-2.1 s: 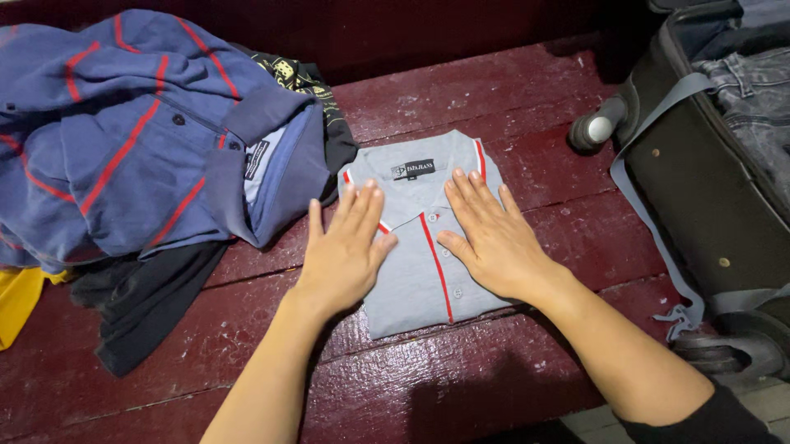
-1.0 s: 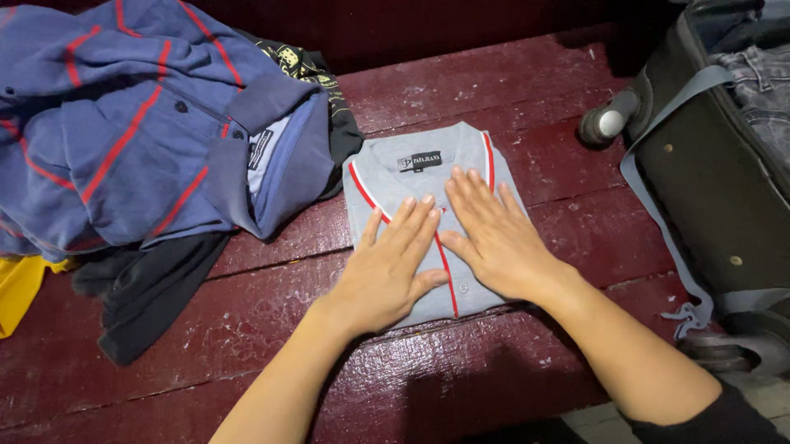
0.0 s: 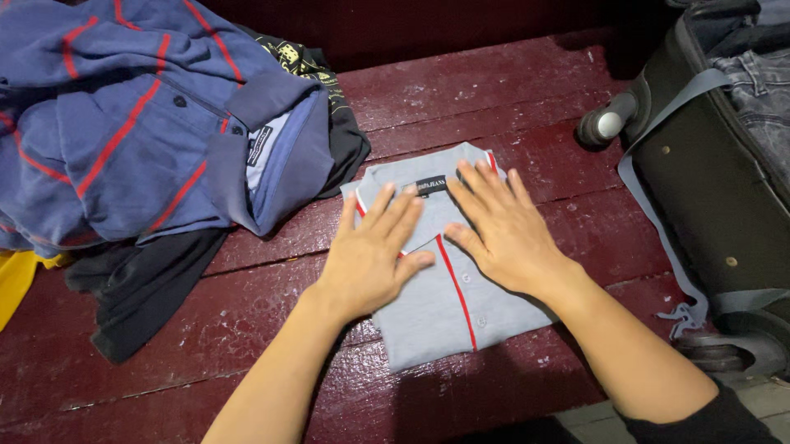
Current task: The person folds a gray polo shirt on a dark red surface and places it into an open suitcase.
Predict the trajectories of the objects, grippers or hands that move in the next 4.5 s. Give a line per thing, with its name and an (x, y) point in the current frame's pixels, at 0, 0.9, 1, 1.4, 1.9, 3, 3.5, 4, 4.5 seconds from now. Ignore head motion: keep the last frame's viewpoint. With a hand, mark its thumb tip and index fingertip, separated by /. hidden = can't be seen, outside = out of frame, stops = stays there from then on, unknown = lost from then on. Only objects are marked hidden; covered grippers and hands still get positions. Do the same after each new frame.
gray polo shirt with red trim: (447, 255) (443, 257) (443, 257) (443, 257) (443, 257) (432, 229) stops
left hand: (432, 258)/(423, 202) (395, 222)/(368, 169) (417, 247)/(400, 186) (396, 228)/(379, 179) (404, 240)/(387, 183) (447, 272)/(437, 209) (443, 285)/(444, 223) (436, 281)/(436, 219) (406, 241)/(410, 194)
right hand: (449, 229)/(452, 178) (446, 235)/(463, 171) (447, 232)/(466, 172) (447, 232)/(466, 174) (447, 232)/(466, 175) (458, 227)/(463, 174) (477, 194)/(495, 148) (475, 235)/(488, 180) (417, 300)/(433, 222)

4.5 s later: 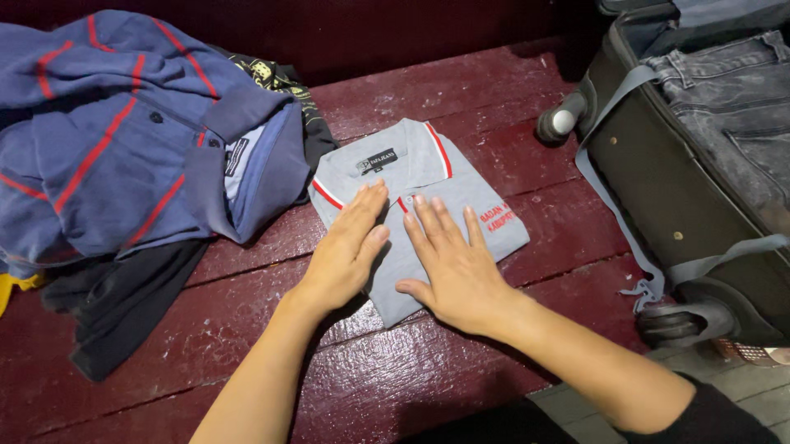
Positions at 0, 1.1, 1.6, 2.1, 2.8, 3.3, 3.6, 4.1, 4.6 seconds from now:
gray polo shirt with red trim: (416, 220) (415, 224) (422, 236) (419, 231) (423, 226) (423, 226) (429, 229) stops
left hand: (385, 232)/(385, 188) (372, 216)/(372, 194) (382, 232)/(365, 186) (380, 228)/(360, 183) (394, 240)/(380, 188) (383, 236)/(371, 186) (321, 197)/(313, 187) (374, 225)/(363, 178) (379, 229)/(366, 186)
right hand: (399, 288)/(409, 213) (412, 283)/(417, 205) (415, 243)/(418, 181) (399, 194)/(403, 151) (420, 204)/(431, 160) (421, 205)/(430, 164) (424, 208)/(428, 163) (428, 201)/(439, 158) (421, 244)/(440, 182)

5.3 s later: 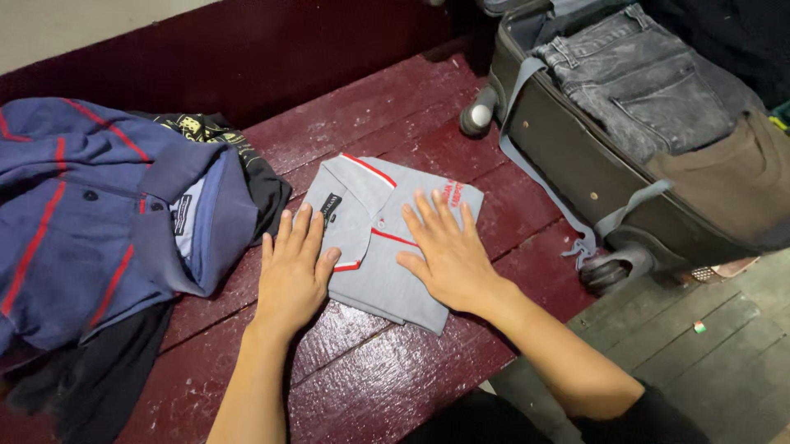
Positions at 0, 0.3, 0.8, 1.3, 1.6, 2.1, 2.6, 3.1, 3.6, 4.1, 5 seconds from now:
gray polo shirt with red trim: (393, 243) (393, 243) (395, 243) (432, 242) (436, 243) (421, 237) (426, 241) (446, 240) (573, 158) (622, 103) (636, 78)
left hand: (335, 252)/(317, 214) (334, 254)/(317, 216) (337, 249)/(321, 214) (403, 203)/(390, 161) (439, 249)/(432, 204) (330, 238)/(316, 221) (371, 241)/(346, 242) (379, 225)/(358, 225) (485, 134)/(459, 128) (579, 88)/(549, 64) (587, 59)/(545, 33)
right hand: (401, 260)/(408, 207) (438, 243)/(459, 198) (452, 256)/(447, 215) (476, 258)/(481, 246) (446, 262)/(442, 216) (477, 216)/(495, 190) (464, 227)/(488, 210) (489, 219)/(511, 184) (645, 118)/(640, 86) (669, 72)/(663, 62) (683, 44)/(673, 28)

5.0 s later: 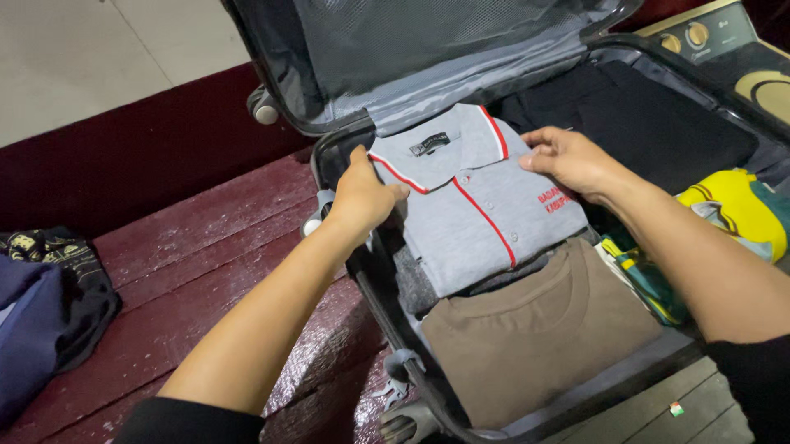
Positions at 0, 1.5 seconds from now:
left hand: (406, 191)/(369, 161) (442, 204)/(415, 155)
right hand: (522, 164)/(520, 144) (491, 198)/(486, 153)

